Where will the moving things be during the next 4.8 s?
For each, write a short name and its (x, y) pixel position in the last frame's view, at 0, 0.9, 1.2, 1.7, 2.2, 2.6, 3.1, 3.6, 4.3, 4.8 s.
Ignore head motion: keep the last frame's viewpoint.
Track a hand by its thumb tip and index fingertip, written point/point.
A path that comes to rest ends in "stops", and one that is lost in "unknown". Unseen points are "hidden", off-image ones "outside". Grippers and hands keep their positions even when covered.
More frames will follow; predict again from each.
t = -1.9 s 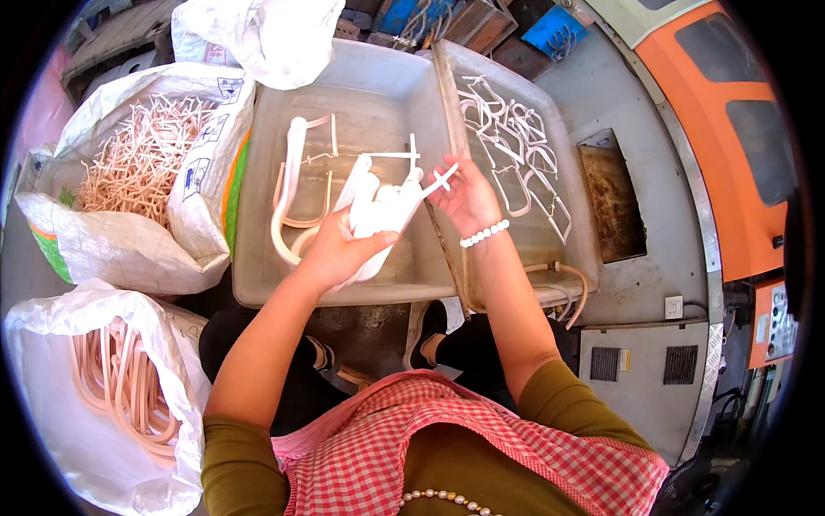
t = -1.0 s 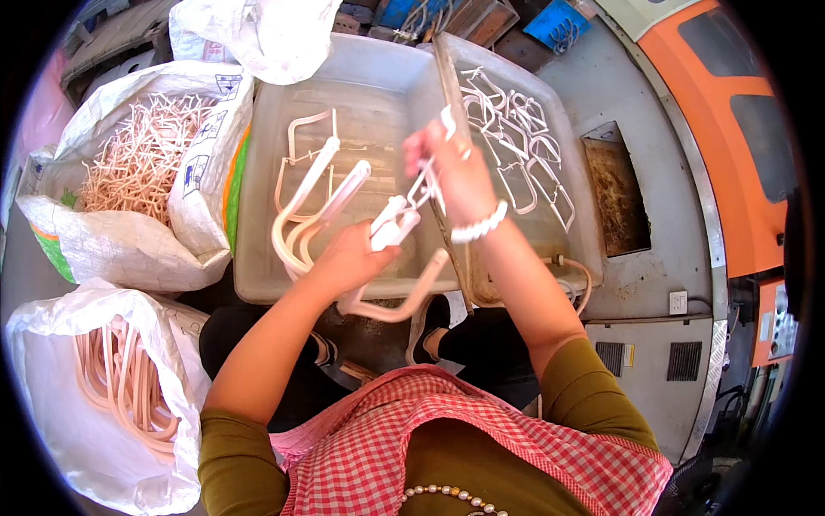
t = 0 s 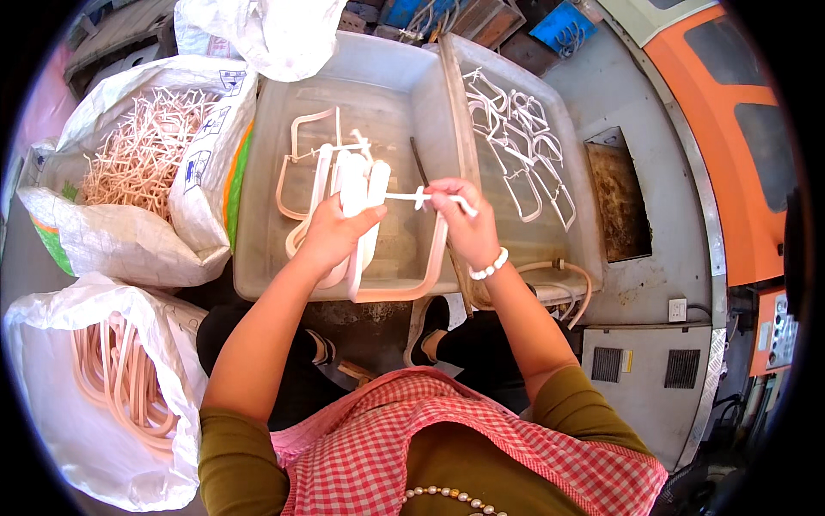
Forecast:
bundle of pale pink plastic handles: (355, 213) (364, 211) (369, 212) (340, 198) (362, 222) (372, 246) (406, 260) (391, 232) (374, 231) (346, 223)
left hand: (382, 208)/(376, 205) (395, 217)/(388, 208) (400, 229)/(392, 215) (384, 249)/(391, 220) (404, 251)/(387, 218) (402, 251)/(401, 240) (413, 292)/(416, 270) (408, 268)/(405, 246) (388, 216)/(387, 221) (363, 209)/(367, 204)
right hand: (432, 202)/(428, 193) (436, 187)/(505, 164) (443, 190)/(462, 179) (432, 266)/(469, 290) (447, 222)/(448, 260) (434, 238)/(450, 185) (460, 171)/(457, 158) (456, 182)/(432, 198) (458, 229)/(446, 232) (262, 84)/(278, 30)

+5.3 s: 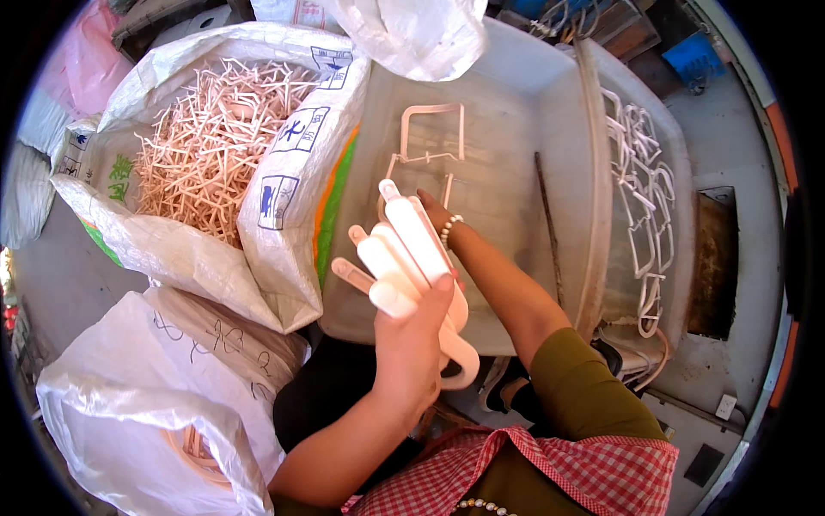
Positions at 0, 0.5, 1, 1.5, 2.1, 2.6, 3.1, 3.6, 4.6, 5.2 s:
bundle of pale pink plastic handles: (415, 273) (403, 274) (453, 286) (505, 331) (495, 338) (481, 312) (482, 331) (507, 328) (486, 316) (487, 334)
pair of pink handles joined by a sprue: (425, 161) (421, 176) (521, 229) (571, 296) (595, 319) (616, 283) (601, 253) (567, 299) hidden hidden
left hand: (444, 282)/(439, 263) (423, 279)/(422, 268) (477, 273)/(476, 261) (534, 333)/(531, 305) (520, 351)/(515, 324) (518, 324)/(515, 296) (528, 337)/(525, 314) (536, 337)/(537, 299) (528, 306)/(524, 280) (521, 328)/(524, 305)
right hand: (400, 208)/(414, 192) (385, 200)/(381, 206) (495, 282)/(487, 257) (595, 290)/(603, 250) (641, 317)/(647, 304) (611, 295)/(621, 296) (629, 221)/(620, 232) (570, 294)/(523, 275) unknown

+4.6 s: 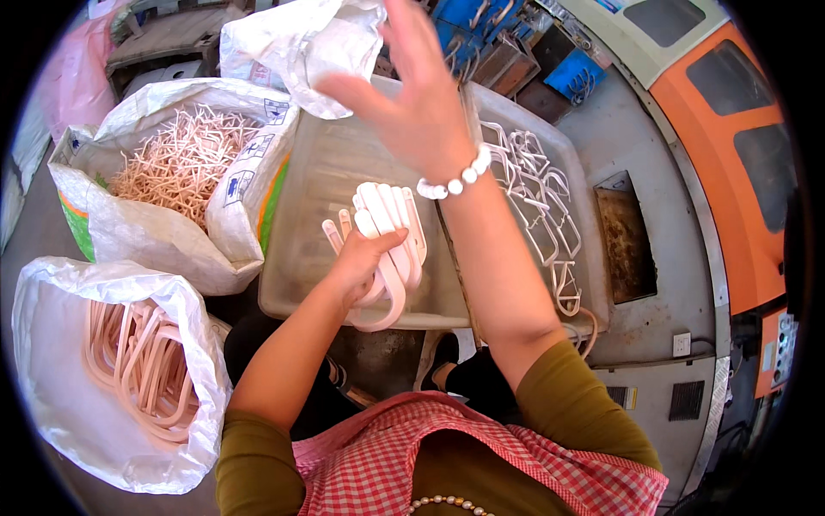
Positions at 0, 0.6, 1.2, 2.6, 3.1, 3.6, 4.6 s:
bundle of pale pink plastic handles: (382, 248) (390, 277) (437, 312) (419, 338) hidden (66, 395) (93, 380)
left hand: (406, 231)/(405, 223) (412, 261)/(413, 250) (439, 341)/(436, 338) (431, 336)/(458, 320) unknown
right hand: (359, 53)/outside (420, 262)/(397, 266) (505, 239)/(498, 242) (416, 321)/(403, 306) (400, 282)/(390, 258) (384, 289)/(368, 269) (205, 307)/(210, 276)

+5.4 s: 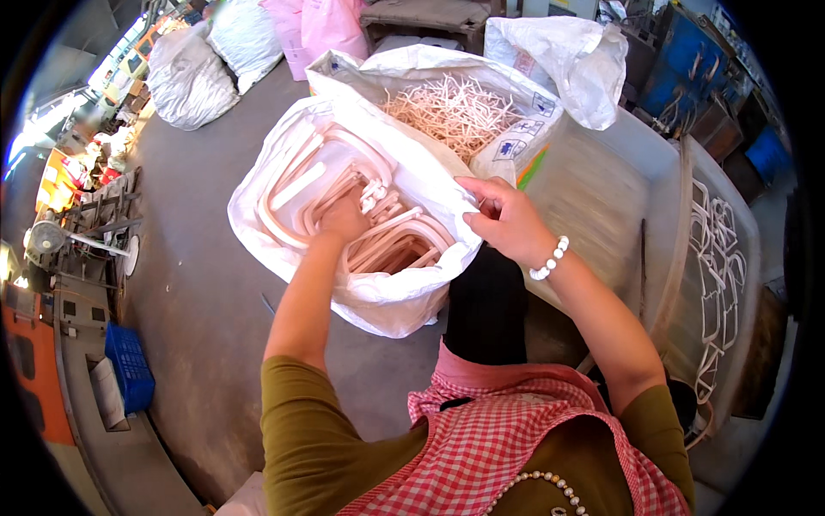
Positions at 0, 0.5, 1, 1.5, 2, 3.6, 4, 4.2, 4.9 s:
bundle of pale pink plastic handles: (329, 183) (346, 198) (344, 201) (346, 190) (321, 184) hidden hidden hidden hidden
left hand: (370, 218)/(365, 183) (374, 242)/(379, 222) (376, 254)/(382, 231) (386, 225)/(369, 191) (358, 183)/(357, 173) (696, 278)/(687, 292) (697, 278)/(685, 292) (697, 276)/(685, 295) (703, 290)/(693, 309)
right hand: (467, 218)/(458, 184) (432, 160)/(449, 128) (360, 98)/(361, 87) (440, 156)/(439, 110) (613, 264)/(617, 236) (690, 321)/(682, 311) (691, 312)/(680, 304) (696, 317)/(689, 307) (691, 326)/(680, 312)

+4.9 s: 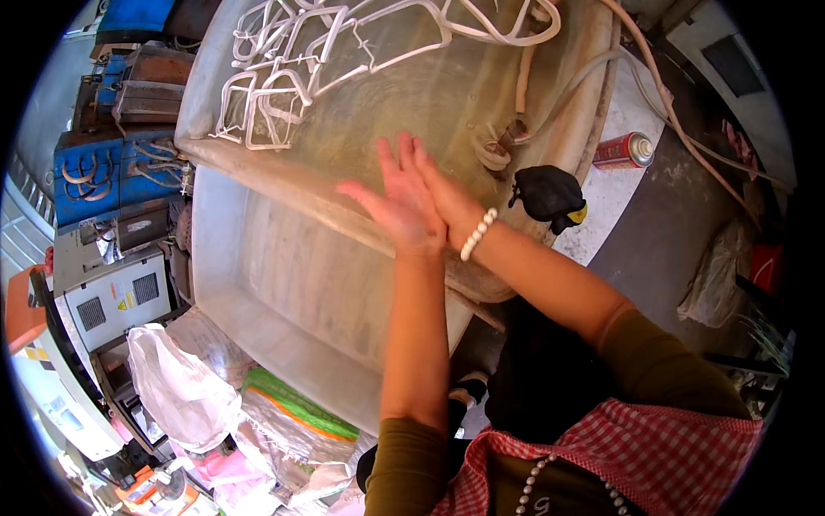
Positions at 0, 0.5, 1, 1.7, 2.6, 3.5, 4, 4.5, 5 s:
thin brown stick: (474, 307) (474, 307) (474, 307) (474, 307) (474, 307) (474, 307) (474, 307) (426, 282) (228, 318)
left hand: (335, 187)/(387, 137) (367, 150)/(405, 134) (372, 148)/(394, 147) (404, 164)/(426, 164) (463, 133)/(486, 157) (419, 149)/(411, 143) (348, 141)/(367, 129) (375, 239)/(398, 238) (289, 257)/(290, 249)
right hand: (418, 152)/(400, 162) (408, 129)/(402, 148) (370, 178)/(367, 159) (408, 137)/(405, 137) (423, 140)/(423, 141) (377, 150)/(381, 160) (365, 182)/(358, 155) (435, 233)/(420, 203) (404, 317)/(388, 282)

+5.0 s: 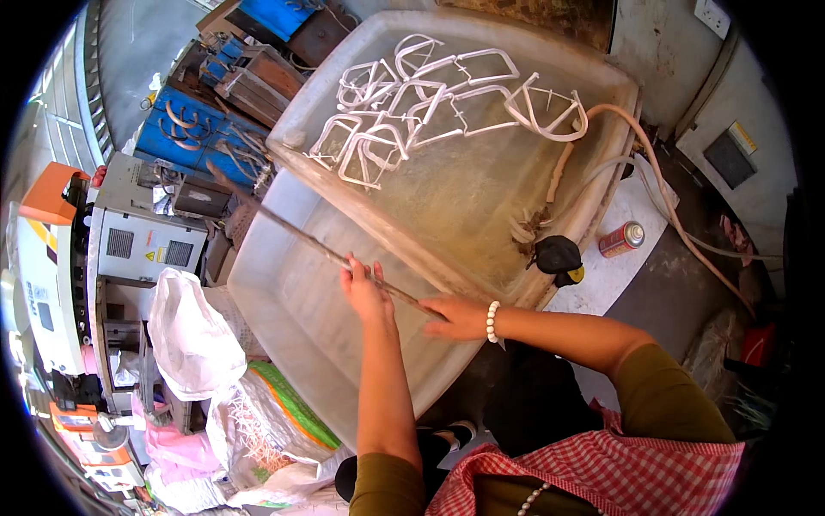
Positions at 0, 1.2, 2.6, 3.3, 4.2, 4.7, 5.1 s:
thin brown stick: (329, 252) (424, 173) (441, 286) (460, 113) (388, 133) (381, 119) (365, 97)
tangle of pink molded handles: (358, 148) (370, 146) (308, 263) (391, 340) stops
tangle of pink molded handles: (369, 88) (369, 88) (369, 88) (369, 88) (357, 90) (351, 75) (311, 64)
left hand: (350, 260)/(352, 256) (393, 388)/(373, 376) (425, 381)/(407, 360) (428, 380)/(410, 360) (416, 399)/(400, 382) (417, 395)/(400, 377) (421, 385)/(403, 367)
right hand: (428, 330)/(421, 302) (474, 193)/(480, 195) (582, 313)/(569, 300) (566, 132)/(572, 135) (438, 163)/(439, 172) (451, 150)/(451, 155) (516, 146)/(509, 146)

